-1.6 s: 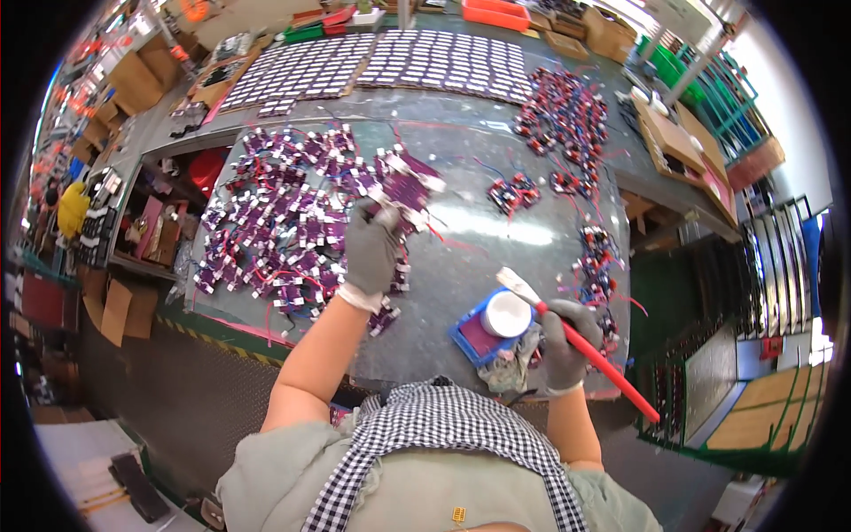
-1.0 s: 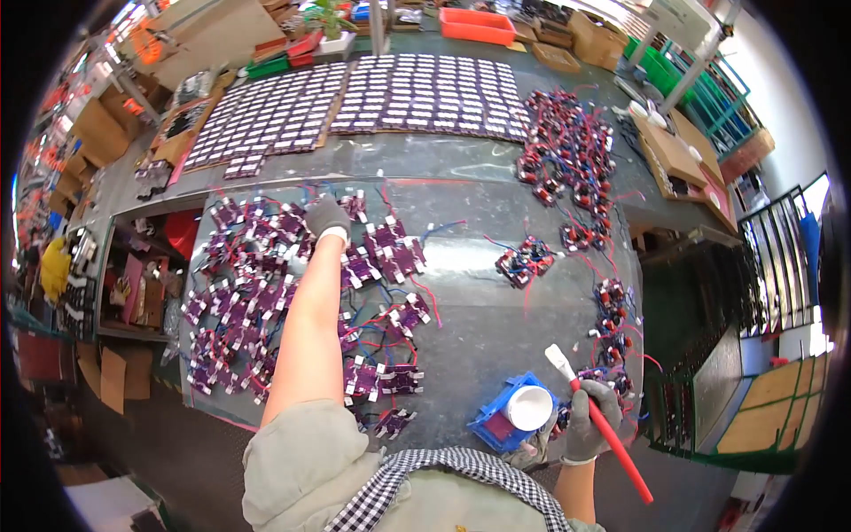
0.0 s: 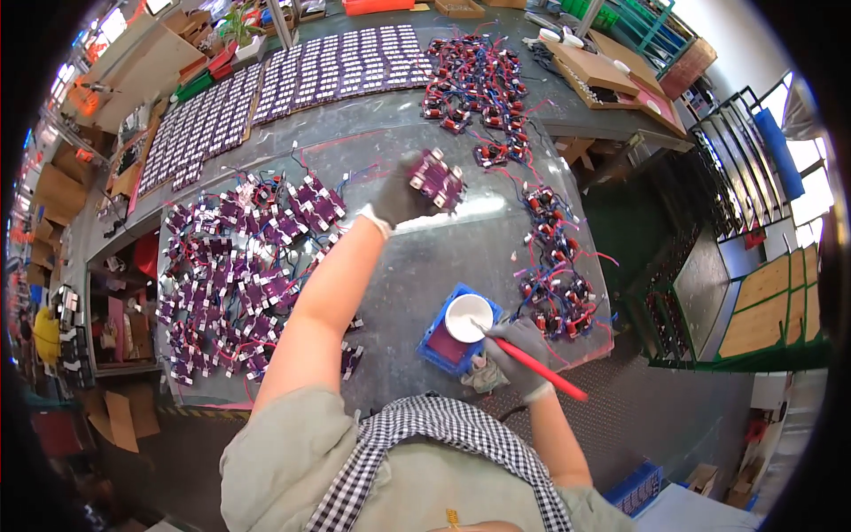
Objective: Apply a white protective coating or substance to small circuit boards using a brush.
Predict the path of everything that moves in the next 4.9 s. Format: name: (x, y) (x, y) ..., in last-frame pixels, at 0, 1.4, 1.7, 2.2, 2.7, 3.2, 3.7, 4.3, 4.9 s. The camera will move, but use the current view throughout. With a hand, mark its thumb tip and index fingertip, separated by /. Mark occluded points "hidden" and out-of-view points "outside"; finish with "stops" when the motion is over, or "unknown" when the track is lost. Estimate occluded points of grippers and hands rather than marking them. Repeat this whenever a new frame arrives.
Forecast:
red-handled brush: (529, 360) (575, 351) (503, 339) (547, 390) (541, 400) (545, 395) (576, 371) (485, 356) (583, 367)
purple circuit board with wires: (436, 181) (409, 429) (370, 362) (403, 371) (394, 367) (354, 233) hidden hidden hidden
purple circuit board with wires: (440, 179) (440, 179) (440, 179) (440, 179) (440, 179) (440, 179) (440, 179) (428, 189) (429, 285)
left hand: (418, 155)/(439, 160) (367, 379)/(406, 382) (331, 363)/(359, 312) (376, 390)/(385, 312) (372, 392)/(375, 305) (342, 248)/(337, 208) (364, 272)/(359, 258) (429, 187)/(433, 191) (419, 301)/(405, 265)
right hand: (490, 342)/(494, 335) (509, 357)/(508, 351) (483, 320)/(479, 315) (489, 367)/(501, 360) (481, 375)/(494, 372) (485, 368)/(492, 365) (538, 338)/(544, 336) (474, 336)/(475, 331) (540, 334)/(549, 329)

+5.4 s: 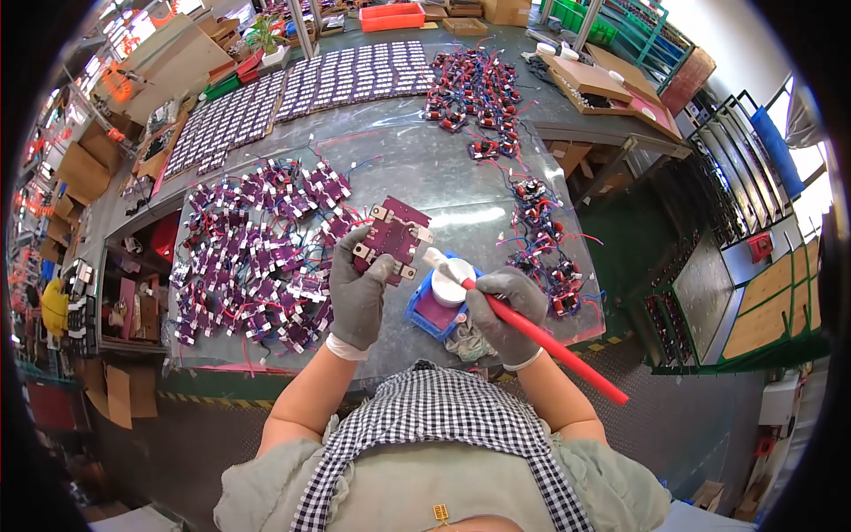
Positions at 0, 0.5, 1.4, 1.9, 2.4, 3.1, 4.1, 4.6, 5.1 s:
red-handled brush: (527, 327) (534, 310) (534, 275) (546, 291) (549, 266) (577, 265) (444, 309) (364, 406) (276, 438)
purple circuit board with wires: (392, 238) (383, 236) (389, 310) (397, 311) (388, 243) (388, 194) (370, 202) stops
left hand: (387, 260)/(373, 229) (376, 257)/(359, 227) (382, 287)/(390, 284) (393, 286)/(401, 282) (375, 221)/(383, 217) (364, 195)/(362, 185) (387, 469)/(383, 468) (359, 474)/(358, 472) (361, 489)/(363, 487)
right hand: (472, 289)/(480, 287) (483, 282)/(490, 278) (477, 275)/(480, 266) (485, 293)/(487, 289) (501, 269)/(503, 266) (528, 250)/(529, 249) (403, 334)/(402, 329) (323, 421)/(317, 413) (257, 454)/(254, 445)

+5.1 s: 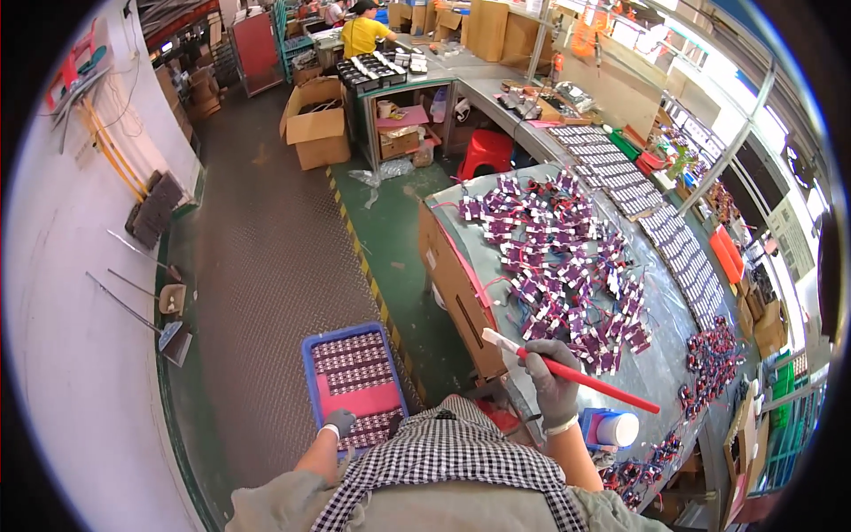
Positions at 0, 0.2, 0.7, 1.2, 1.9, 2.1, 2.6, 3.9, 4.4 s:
red-handled brush: (569, 374) (543, 316) (526, 191) (491, 158) (456, 81) (465, 79) (454, 15) (457, 6) (461, 8)
left hand: (353, 418)/(354, 418) (347, 429)/(348, 427) (339, 302)/(337, 303) (309, 315)/(305, 316) (320, 194)/(318, 199) (333, 180)/(331, 185) (353, 152)/(351, 157) (372, 140)/(368, 147) (376, 136)/(373, 142)
right hand: (530, 356)/(528, 348) (504, 301)/(502, 294) (496, 183)/(494, 181) (469, 153)/(467, 151) (454, 71)/(460, 69) (469, 69)/(476, 64) (453, 20)/(460, 14) (460, 13)/(463, 6) (465, 12)/(468, 7)

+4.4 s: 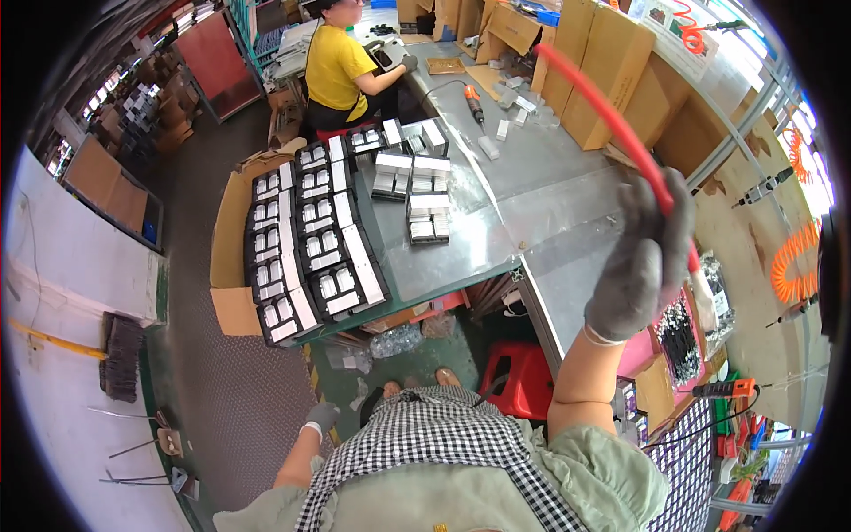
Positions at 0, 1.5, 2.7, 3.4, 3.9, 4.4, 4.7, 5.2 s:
red-handled brush: (645, 166) (670, 180) (586, 263) (586, 252) (576, 249) (580, 254) (580, 258) (586, 267)
left hand: (339, 410)/(338, 415) (345, 414)/(342, 410) (347, 414)/(345, 416) (362, 412)/(359, 412) (346, 411)/(343, 408) (356, 431)/(354, 431) (358, 435)/(355, 435) (363, 423)/(362, 419)
right hand: (659, 243)/(679, 182) (678, 228)/(690, 191) (576, 270)/(574, 259) (579, 258)/(574, 251) (569, 262)/(563, 253) (569, 263)/(564, 255) (568, 267)/(565, 261) (572, 276)/(569, 270)

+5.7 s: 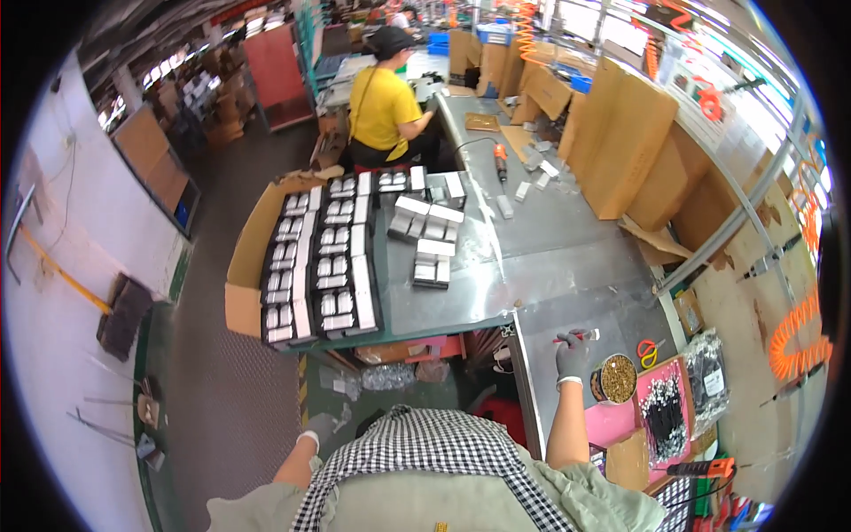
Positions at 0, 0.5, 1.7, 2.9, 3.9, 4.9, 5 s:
red-handled brush: (576, 338) (401, 300) (121, 471) hidden hidden hidden hidden
left hand: (334, 432)/(336, 426) (322, 494)/(321, 497) outside outside outside unknown
right hand: (564, 342)/(560, 336) (397, 300)/(390, 282) (126, 486)/(126, 487) unknown

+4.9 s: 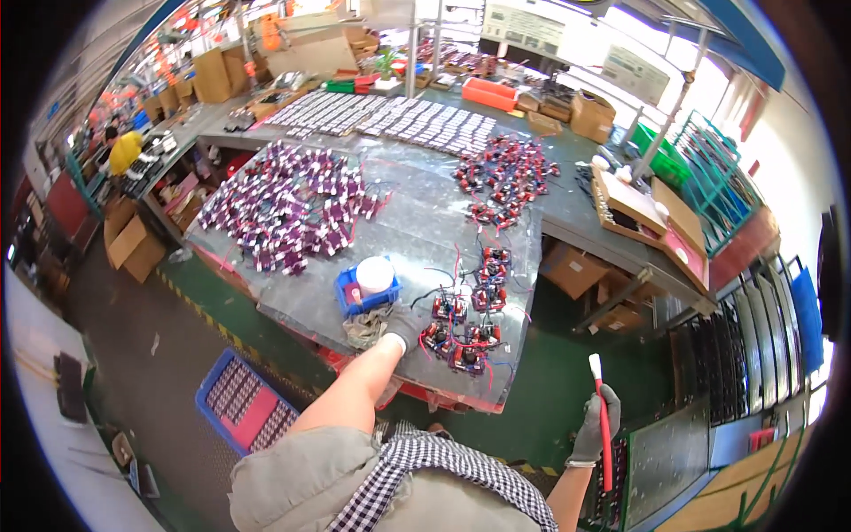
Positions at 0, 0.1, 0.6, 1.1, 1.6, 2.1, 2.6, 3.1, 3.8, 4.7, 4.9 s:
red-handled brush: (604, 420) (605, 405) (605, 382) (467, 278) (404, 210) (388, 300) (376, 231) (359, 241) (405, 238) (384, 220) (392, 216)
purple circuit board with wires: hidden hidden (450, 267) (412, 230) (263, 168) (258, 177) (275, 161) (264, 168) (260, 175) (265, 167) (260, 166)
left hand: (422, 326)/(428, 318) (425, 315)/(427, 306) (405, 242)/(411, 237) (398, 225)/(410, 220) (267, 188)/(270, 171) (257, 219)/(260, 206) (291, 221)/(291, 211) (277, 221)/(272, 208) (266, 218)/(265, 205) (303, 256)/(310, 259) (301, 257)/(307, 260)
right hand: (597, 399)/(602, 389) (598, 383)/(602, 372) (598, 360)/(599, 349) (430, 274)/(447, 246) (390, 192)/(389, 180) (385, 283)/(385, 280) (346, 223)/(350, 212) (325, 238)/(327, 225) (367, 226)/(369, 220) (336, 230)/(339, 228) (348, 227)/(351, 224)

